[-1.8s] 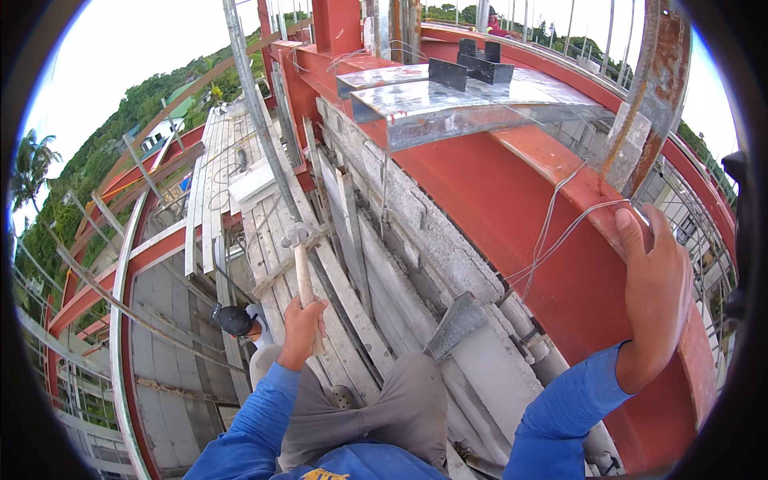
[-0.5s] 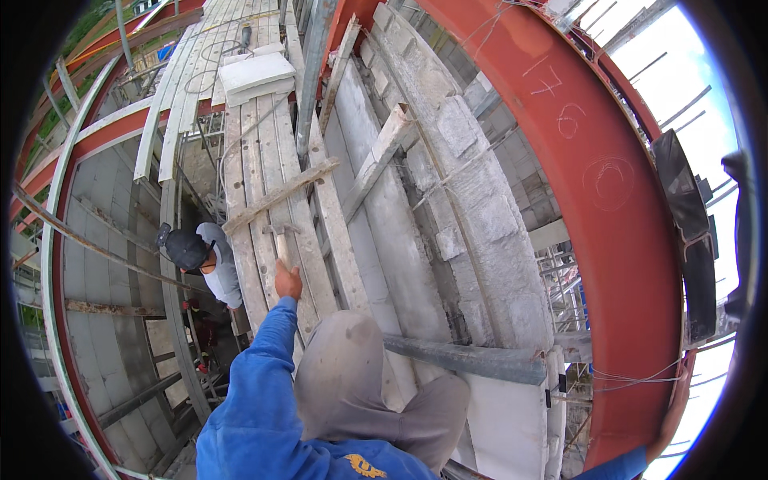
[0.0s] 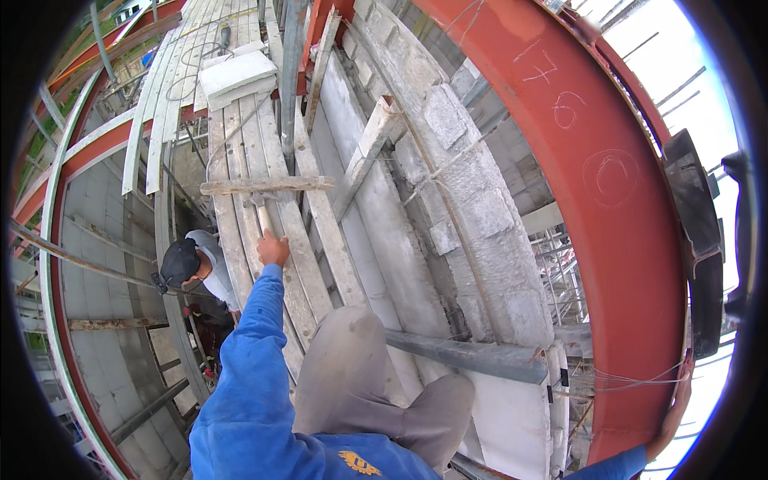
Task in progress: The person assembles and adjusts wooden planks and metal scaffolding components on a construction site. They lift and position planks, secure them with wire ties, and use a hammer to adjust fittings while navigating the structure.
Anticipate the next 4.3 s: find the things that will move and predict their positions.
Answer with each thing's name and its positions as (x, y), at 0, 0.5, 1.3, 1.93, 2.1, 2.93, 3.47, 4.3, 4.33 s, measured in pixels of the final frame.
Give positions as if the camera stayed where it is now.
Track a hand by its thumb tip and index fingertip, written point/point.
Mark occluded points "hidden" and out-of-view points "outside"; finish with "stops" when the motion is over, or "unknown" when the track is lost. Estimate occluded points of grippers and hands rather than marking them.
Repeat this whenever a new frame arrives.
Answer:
wooden-handled hammer: (264, 221) (272, 238) stops
left hand: (286, 240)/(266, 230) (304, 308)/(299, 301) (420, 262)/(400, 263) (404, 208)/(391, 214) (408, 206)/(395, 216) (444, 294)/(431, 289) (436, 287)/(431, 286) (262, 464)/outside (259, 478)/outside
right hand: (689, 375)/(691, 363) (689, 370)/(683, 359) (695, 374)/(689, 366) (693, 378)/(688, 372) (695, 378)/(689, 371) (695, 375)/(691, 362) (689, 359)/(686, 352) (668, 381)/(662, 374) (667, 380)/(662, 372)

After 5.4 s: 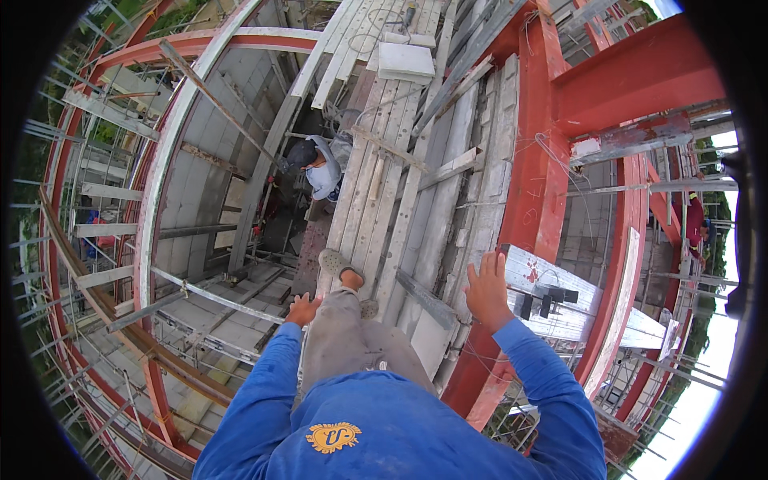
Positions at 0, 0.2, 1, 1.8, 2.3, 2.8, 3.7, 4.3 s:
left hand: (322, 297)/(304, 293) (311, 314)/(300, 314) (324, 293)/(306, 295) (361, 341)/(327, 342) (358, 343)/(328, 342) (333, 325)/(307, 323) stops
right hand: (471, 287)/(484, 265) (469, 294)/(486, 277) (401, 265)/(406, 259) (382, 304)/(396, 277) (382, 305)/(396, 279) (380, 266)/(395, 247) (374, 269)/(383, 269) (382, 260)/(390, 264)

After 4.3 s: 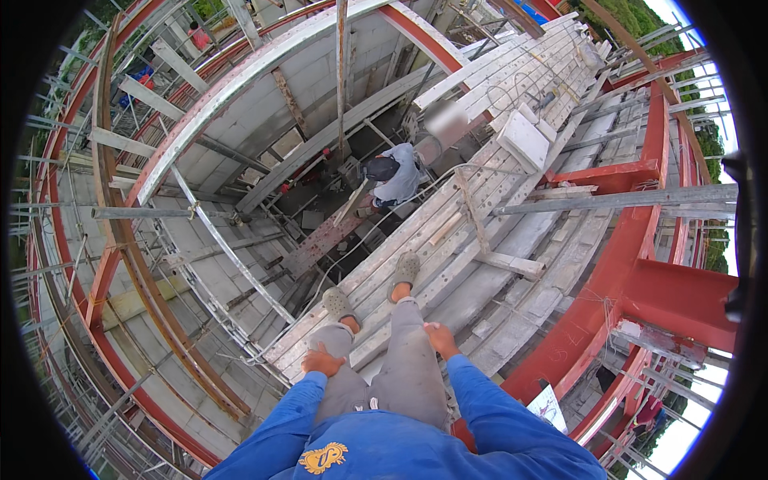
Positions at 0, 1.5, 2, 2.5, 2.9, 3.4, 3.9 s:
grey precast concrete panel: (350, 204) (377, 202) (364, 254) (368, 344) (387, 332) (421, 320) (438, 321)
left hand: (346, 360)/(316, 343) (363, 219)/(374, 230) (335, 294)/(341, 300) (309, 357)/(309, 366) (348, 313)/(325, 316) (410, 289)/(388, 268) (440, 290)/(426, 280)
right hand: (423, 323)/(425, 328) (375, 164)/(384, 169) (379, 246)/(383, 241) (404, 347)/(405, 343) (420, 361)/(408, 357) (418, 373)/(423, 363) (410, 377)/(428, 370)

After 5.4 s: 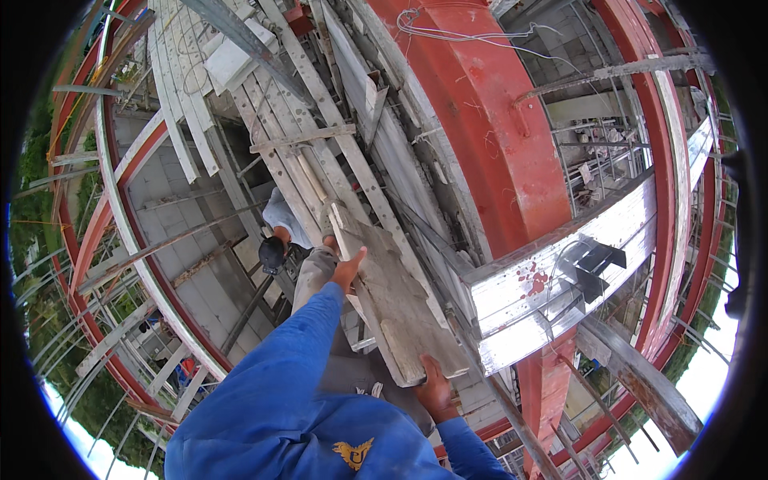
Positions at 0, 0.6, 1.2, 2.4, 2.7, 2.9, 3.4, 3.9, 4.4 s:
grey precast concrete panel: (394, 298) (393, 293) (384, 268) (352, 254) (348, 243) (353, 243) (349, 238) (353, 246) (358, 248)
left hand: (364, 249)/(359, 264) (361, 248)/(362, 253) (346, 222)/(342, 230) (320, 188)/(313, 195) (322, 201)/(314, 210) (329, 208)/(320, 218) (329, 188)/(309, 200) (316, 174)/(287, 172) (311, 178)/(298, 184)
right hand: (417, 381)/(422, 357) (416, 378)/(432, 352) (413, 361)/(427, 338) (406, 342)/(398, 346) (404, 320)/(385, 320) (399, 329)/(391, 327) (411, 335)/(405, 335) (390, 365)/(414, 338) (422, 345)/(416, 343)

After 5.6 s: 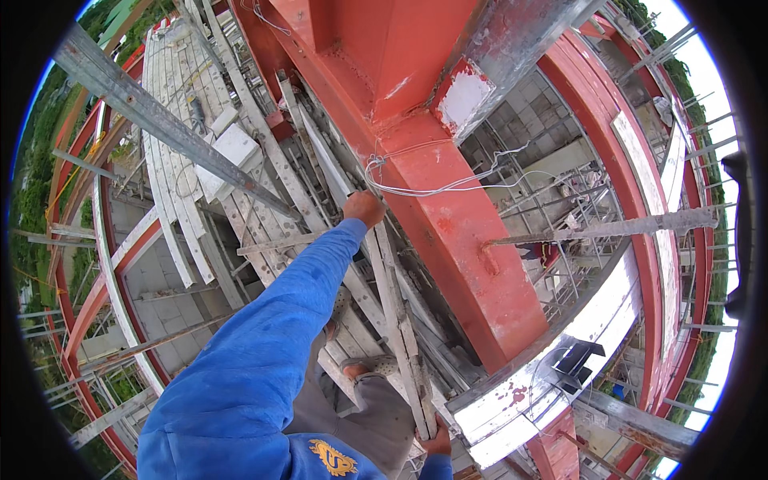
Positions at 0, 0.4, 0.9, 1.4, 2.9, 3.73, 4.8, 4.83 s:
grey precast concrete panel: (398, 314) (400, 302) (400, 297) (404, 297) (419, 273) (409, 276) stops
left hand: (383, 203)/(371, 201) (390, 196)/(385, 179) (385, 192)/(381, 185) (368, 192)/(357, 191) (404, 297)/(413, 296) (415, 297)/(414, 293) (411, 290)/(413, 291) (411, 290)/(414, 291)
right hand: (438, 418)/(430, 415) (441, 403)/(431, 401) (445, 393)/(433, 394) (449, 387)/(435, 390) (468, 392)/(452, 386) (410, 341)/(441, 340) (420, 320)/(437, 332) (420, 319)/(437, 332)

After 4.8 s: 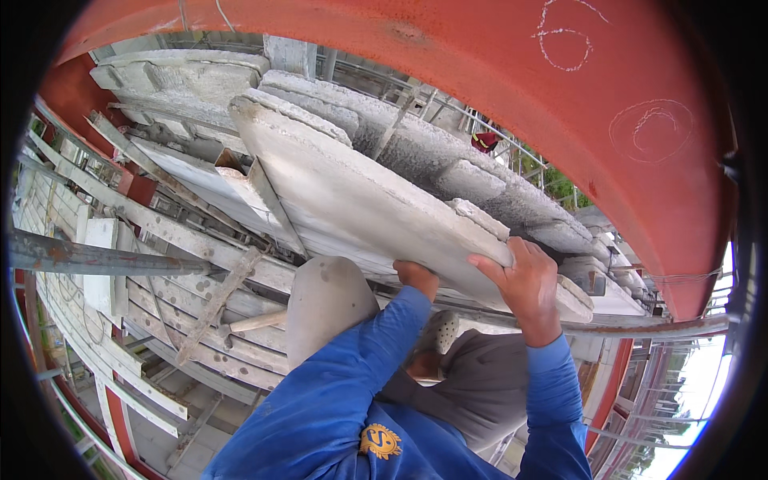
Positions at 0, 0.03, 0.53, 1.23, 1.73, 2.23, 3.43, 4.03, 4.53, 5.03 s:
grey precast concrete panel: (386, 216) (389, 219) (406, 214) (398, 206) (401, 202) (405, 204) (431, 205) (426, 205) (419, 212) (382, 187)
left hand: (404, 243)/(406, 242) (404, 243)/(406, 242) (391, 217)/(397, 216) (377, 220)/(386, 215) (388, 221)/(396, 215) (384, 226)/(392, 231) (418, 202)/(383, 162) (428, 190)/(392, 155) (434, 188)/(385, 167) (446, 192)/(398, 170)
right hand: (473, 260)/(511, 256) (472, 260)/(511, 256) (435, 234)/(475, 221) (423, 211)/(459, 192) (443, 213)/(481, 194) (442, 217)/(479, 205) (463, 222)/(500, 216) (463, 221)/(504, 217) (467, 221)/(509, 219) (476, 229)/(514, 221)

